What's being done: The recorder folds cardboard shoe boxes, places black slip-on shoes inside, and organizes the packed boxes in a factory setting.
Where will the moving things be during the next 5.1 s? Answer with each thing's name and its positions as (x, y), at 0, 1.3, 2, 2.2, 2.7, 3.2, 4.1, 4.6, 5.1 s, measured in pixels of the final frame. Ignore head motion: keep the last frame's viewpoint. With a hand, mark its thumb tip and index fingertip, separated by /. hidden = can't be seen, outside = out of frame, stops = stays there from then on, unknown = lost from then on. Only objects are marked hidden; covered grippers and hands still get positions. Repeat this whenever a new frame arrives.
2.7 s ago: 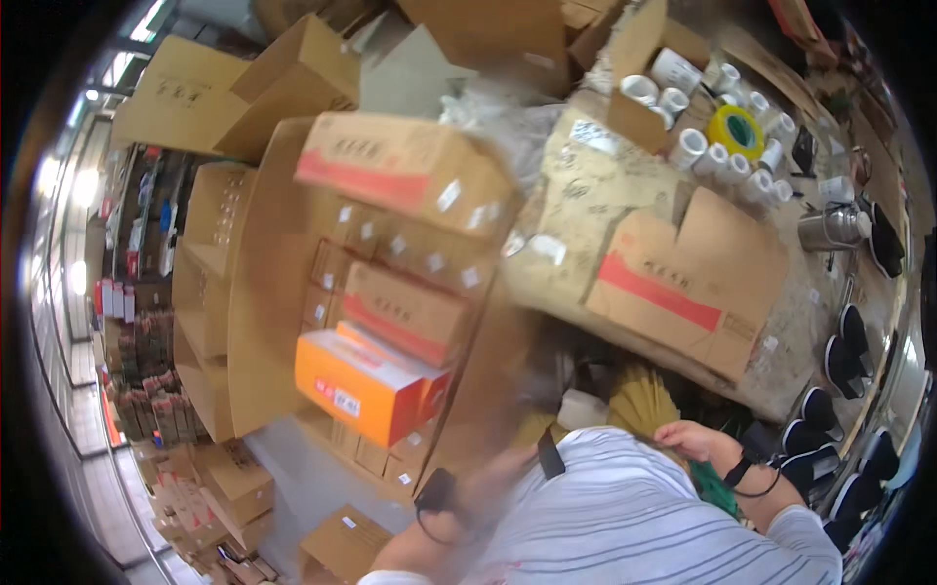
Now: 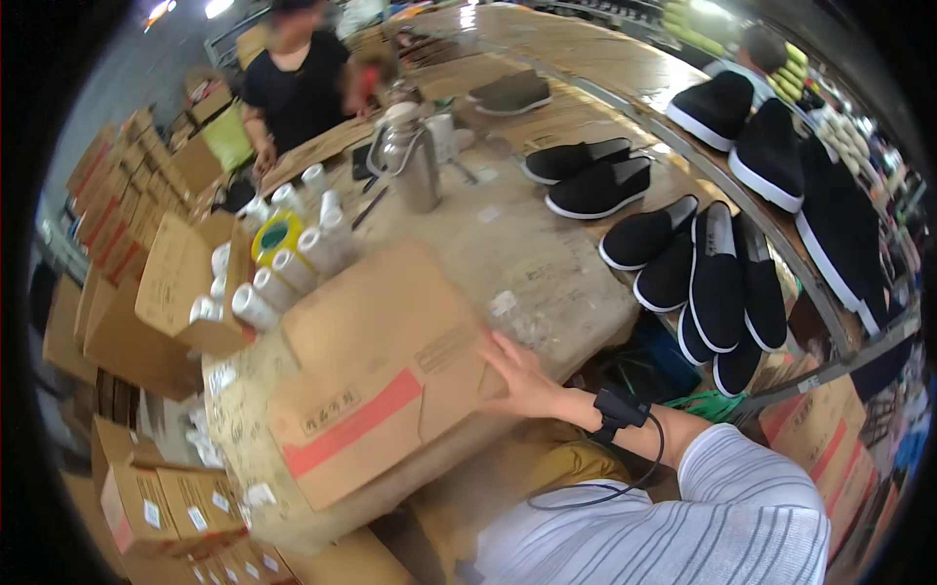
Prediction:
brown shoe box with red stripe: (384, 373) (340, 350) (363, 353) (368, 362) (374, 358) (348, 304) (326, 310) stops
left hand: (259, 509)/(256, 491) (221, 409)/(236, 383) (290, 386)/(252, 356) (300, 395)/(267, 363) (333, 412)/(313, 380) (336, 384)/(345, 359) (212, 403)/(206, 387) (525, 453)/(507, 418) (538, 486)/(529, 455)
right hand: (482, 405)/(480, 344) (452, 296)/(436, 264) (404, 269)/(399, 230) (391, 316)/(387, 262) (463, 301)/(466, 291) (370, 537)/(338, 494) (350, 529)/(345, 507) (392, 427)/(397, 418) (350, 396)/(363, 419)

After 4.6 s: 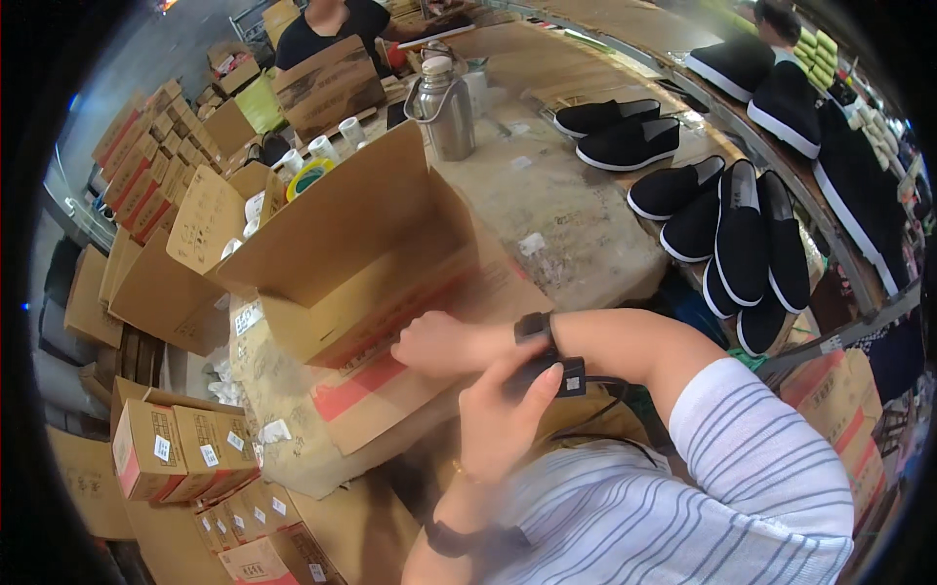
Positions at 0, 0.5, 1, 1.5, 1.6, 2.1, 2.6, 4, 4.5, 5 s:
brown shoe box with red stripe: (359, 256) (359, 256) (359, 256) (359, 256) (359, 256) (359, 256) (359, 256) (359, 256) (363, 280) (367, 280)
pair of black slip-on shoes: (618, 135) (618, 135) (618, 135) (618, 135) (618, 135) (618, 135) (618, 135) (618, 135) (609, 137) (594, 137)
left hand: (545, 378)/(529, 342) (557, 416)/(549, 382) (546, 411)/(540, 375) (557, 374)/(527, 341) (560, 367)/(525, 341) (568, 366)/(542, 341) (536, 361)/(526, 354) (365, 249)/(362, 237) (391, 330)/(360, 296) (394, 321)/(372, 322)
right hand: (415, 361)/(420, 352) (375, 317)/(385, 343) (393, 266)/(402, 302) (357, 278)/(384, 278) (356, 254)/(381, 268) (436, 191)/(431, 222) (419, 209)/(422, 242) (381, 452)/(392, 421) (607, 110)/(628, 103) (606, 108)/(589, 116)

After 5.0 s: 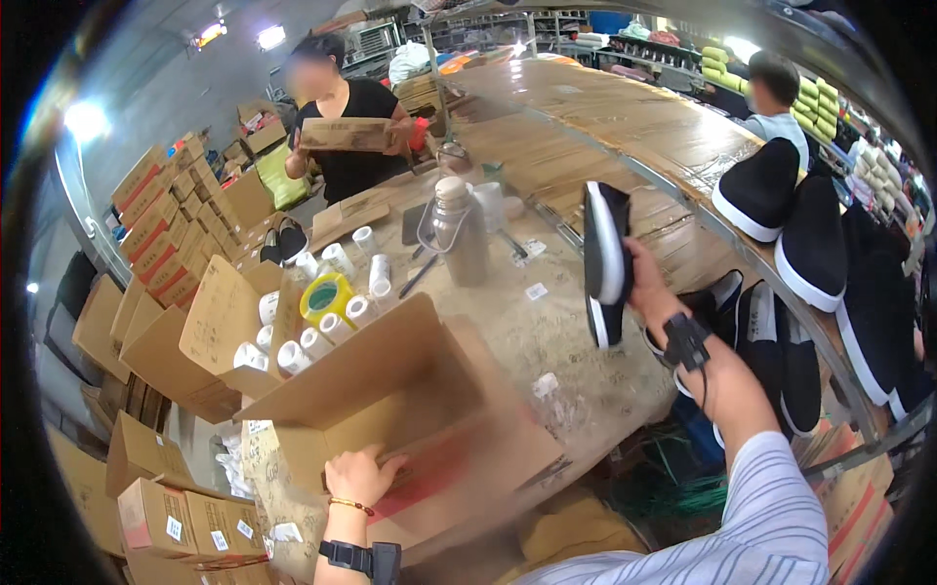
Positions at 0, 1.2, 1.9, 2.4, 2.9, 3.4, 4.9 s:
brown shoe box with red stripe: (378, 402) (347, 402) (393, 437) (422, 438) outside hidden hidden
brown shoe box with red stripe: (461, 461) (461, 461) (461, 461) (461, 461) (461, 461) (461, 461) (413, 461)
pair of black slip-on shoes: (608, 263) (377, 435) hidden hidden hidden hidden hidden
left hand: (404, 459)/(382, 456) (354, 484)/(352, 486) (377, 488)/(352, 435) (365, 482)/(314, 457) unknown
right hand: (621, 234)/(603, 242) (432, 413)/(430, 409) (480, 433)/(409, 384) (484, 379)/(477, 339) (372, 513)/(325, 455) (358, 502)/(336, 481) (421, 529)/(396, 496)

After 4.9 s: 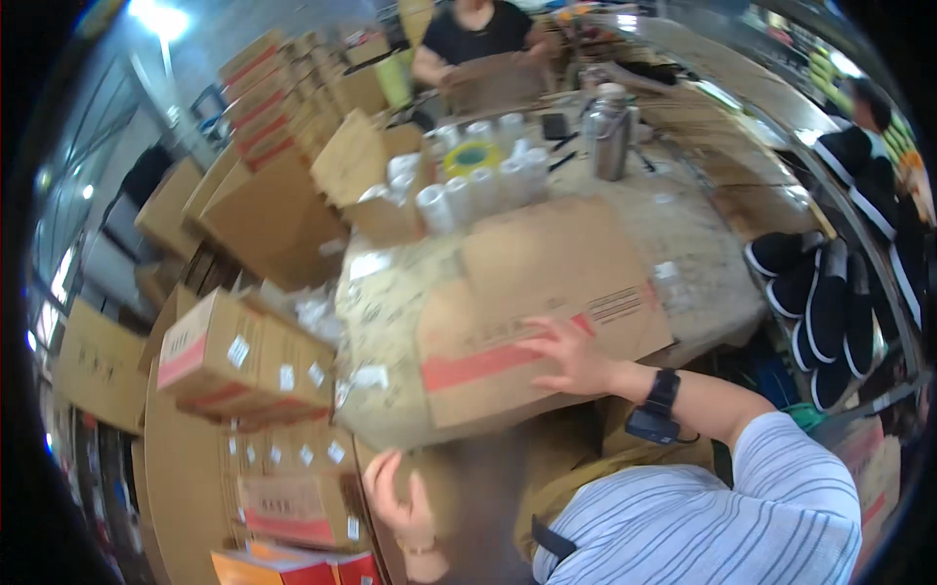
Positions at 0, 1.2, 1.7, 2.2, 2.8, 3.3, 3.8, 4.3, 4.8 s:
brown shoe box with red stripe: (539, 314) (528, 263) (552, 276) (564, 268) (567, 264) (531, 235) (553, 218) (553, 218) (518, 243)
pair of black slip-on shoes: (840, 304) (840, 304) (840, 304) (840, 304) (843, 303) (729, 248) (666, 254) (543, 242) (534, 279)
left hand: (417, 481)/(391, 459) (436, 274)/(413, 243) (461, 290)/(445, 251) (501, 276)/(484, 243) (523, 287)/(502, 253) (526, 297)/(525, 295) (617, 282)/(597, 247) (553, 309)/(561, 303) (465, 288)/(432, 254)
right hand: (538, 377)/(525, 335) (553, 256)/(553, 247) (598, 252)/(595, 199) (670, 245)/(671, 224) (835, 273)/(846, 281) (743, 270)/(730, 258) (673, 260)/(655, 247) (566, 240)/(590, 230) (601, 238)/(605, 209)

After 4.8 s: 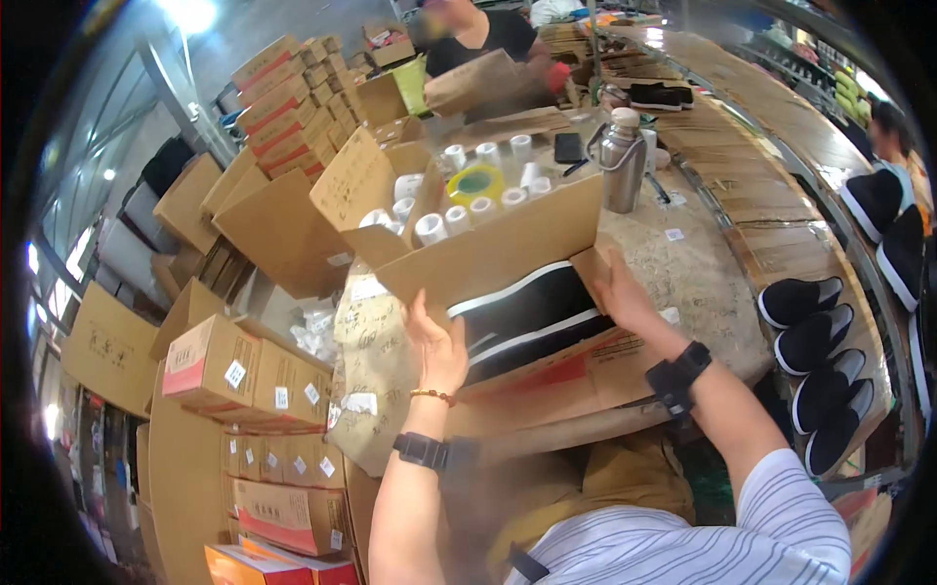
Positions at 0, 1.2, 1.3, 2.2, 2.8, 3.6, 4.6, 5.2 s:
brown shoe box with red stripe: (505, 292) (542, 363) (534, 352) (280, 451) stops
brown shoe box with red stripe: (549, 388) (549, 388) (549, 388) (549, 388) (527, 353) (537, 314) (558, 314) (552, 306)
left hand: (457, 326)/(424, 292) (536, 420)/(514, 372) (540, 426)/(491, 366) (316, 445)/(282, 447) (452, 428)/(412, 404) (431, 300)/(430, 284) (475, 332)/(463, 295) (519, 344)/(503, 305)
right hand: (602, 280)/(611, 248) (660, 309)/(642, 295) (658, 312)/(638, 299) (568, 346)/(565, 325) (642, 381)/(655, 332) (573, 292)/(569, 272) (666, 239)/(664, 233) (771, 230)/(788, 222)

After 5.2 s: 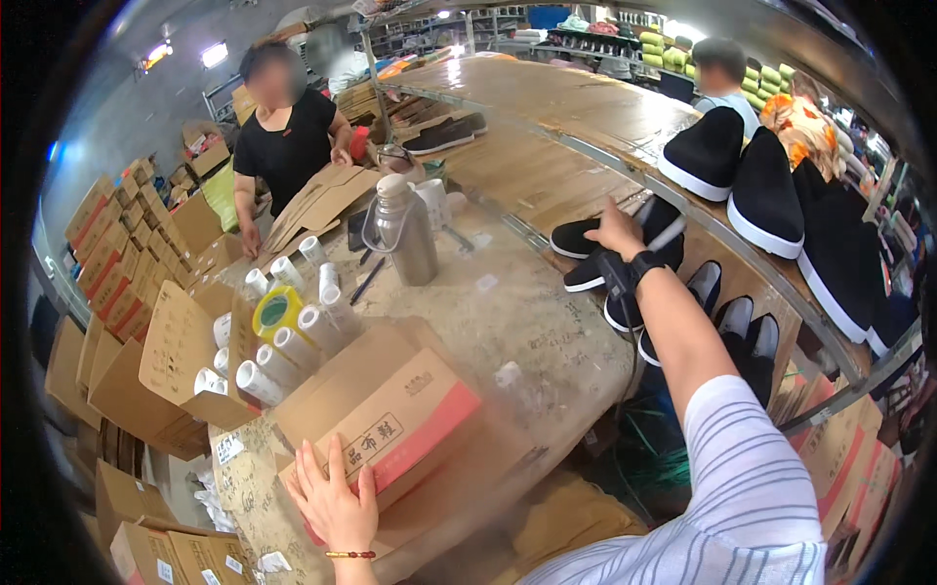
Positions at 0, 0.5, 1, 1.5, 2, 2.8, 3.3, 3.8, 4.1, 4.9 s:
brown shoe box with red stripe: (378, 424) (379, 434) (377, 451) (355, 445) (355, 445) (382, 455) (397, 493) outside hidden outside
pair of black slip-on shoes: (608, 249) (562, 260) (578, 363) (475, 413) (380, 454) hidden hidden hidden hidden hidden
left hand: (366, 471)/(333, 441) (367, 469)/(335, 438) (399, 502)/(390, 483) (357, 500)/(351, 475) (293, 489)/(269, 470) (368, 518)/(336, 450) (407, 541)/(382, 499) outside unknown
right hand: (593, 228)/(611, 210) (587, 215)/(565, 221) (553, 401)/(525, 394) (506, 433)/(498, 410) (462, 350)/(460, 346) (464, 467)/(398, 414) (485, 421)/(474, 367) outside/(337, 548) (399, 547)/(381, 537) (436, 436)/(417, 411)

